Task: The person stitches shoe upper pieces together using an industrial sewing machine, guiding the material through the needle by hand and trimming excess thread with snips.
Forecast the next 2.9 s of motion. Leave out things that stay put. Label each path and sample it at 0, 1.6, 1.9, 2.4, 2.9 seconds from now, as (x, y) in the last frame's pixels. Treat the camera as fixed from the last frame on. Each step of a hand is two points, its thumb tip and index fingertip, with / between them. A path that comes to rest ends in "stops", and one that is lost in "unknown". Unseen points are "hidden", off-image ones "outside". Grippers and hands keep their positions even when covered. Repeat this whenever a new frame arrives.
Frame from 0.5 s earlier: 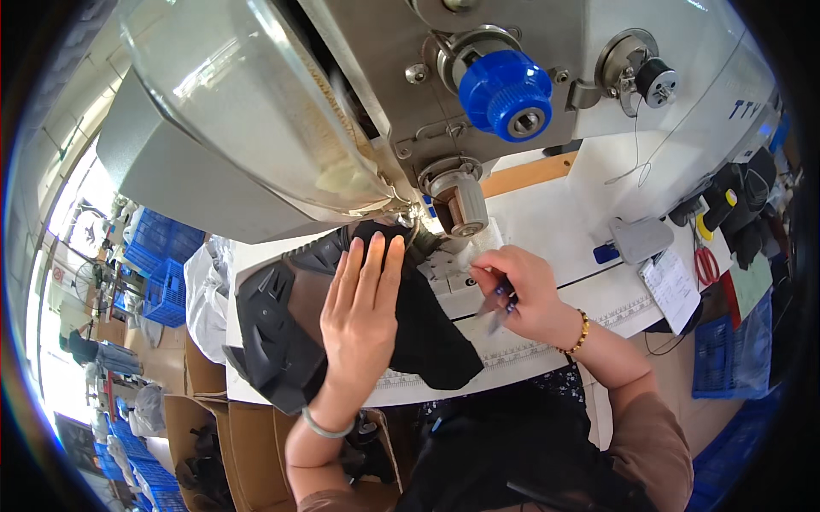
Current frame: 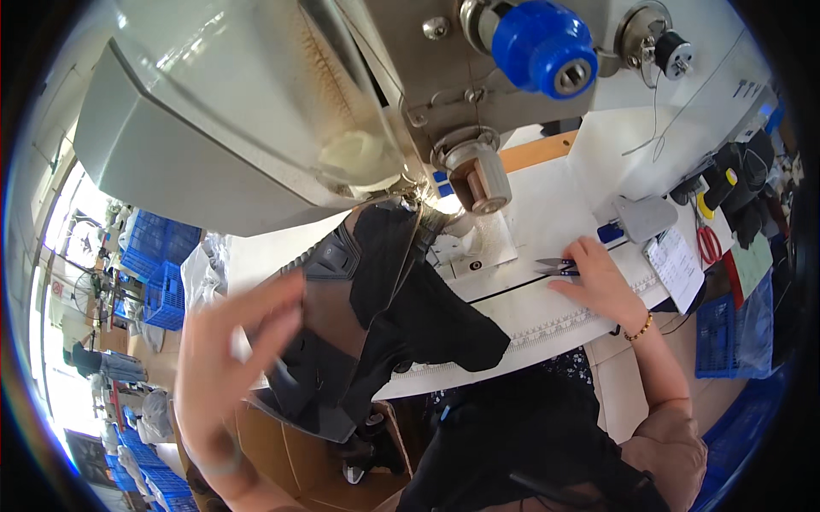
black and brown shoe upper: (352, 317) (406, 345) (407, 347) (398, 339) (408, 345)
left hand: (328, 303)/(317, 258) (435, 269)/(371, 196) (435, 271)/(375, 196) (414, 249)/(373, 192) (416, 248)/(369, 200)
right hand: (564, 278)/(575, 260) (442, 296)/(447, 307) (447, 290)/(460, 306) (437, 285)/(456, 305) (445, 285)/(461, 301)

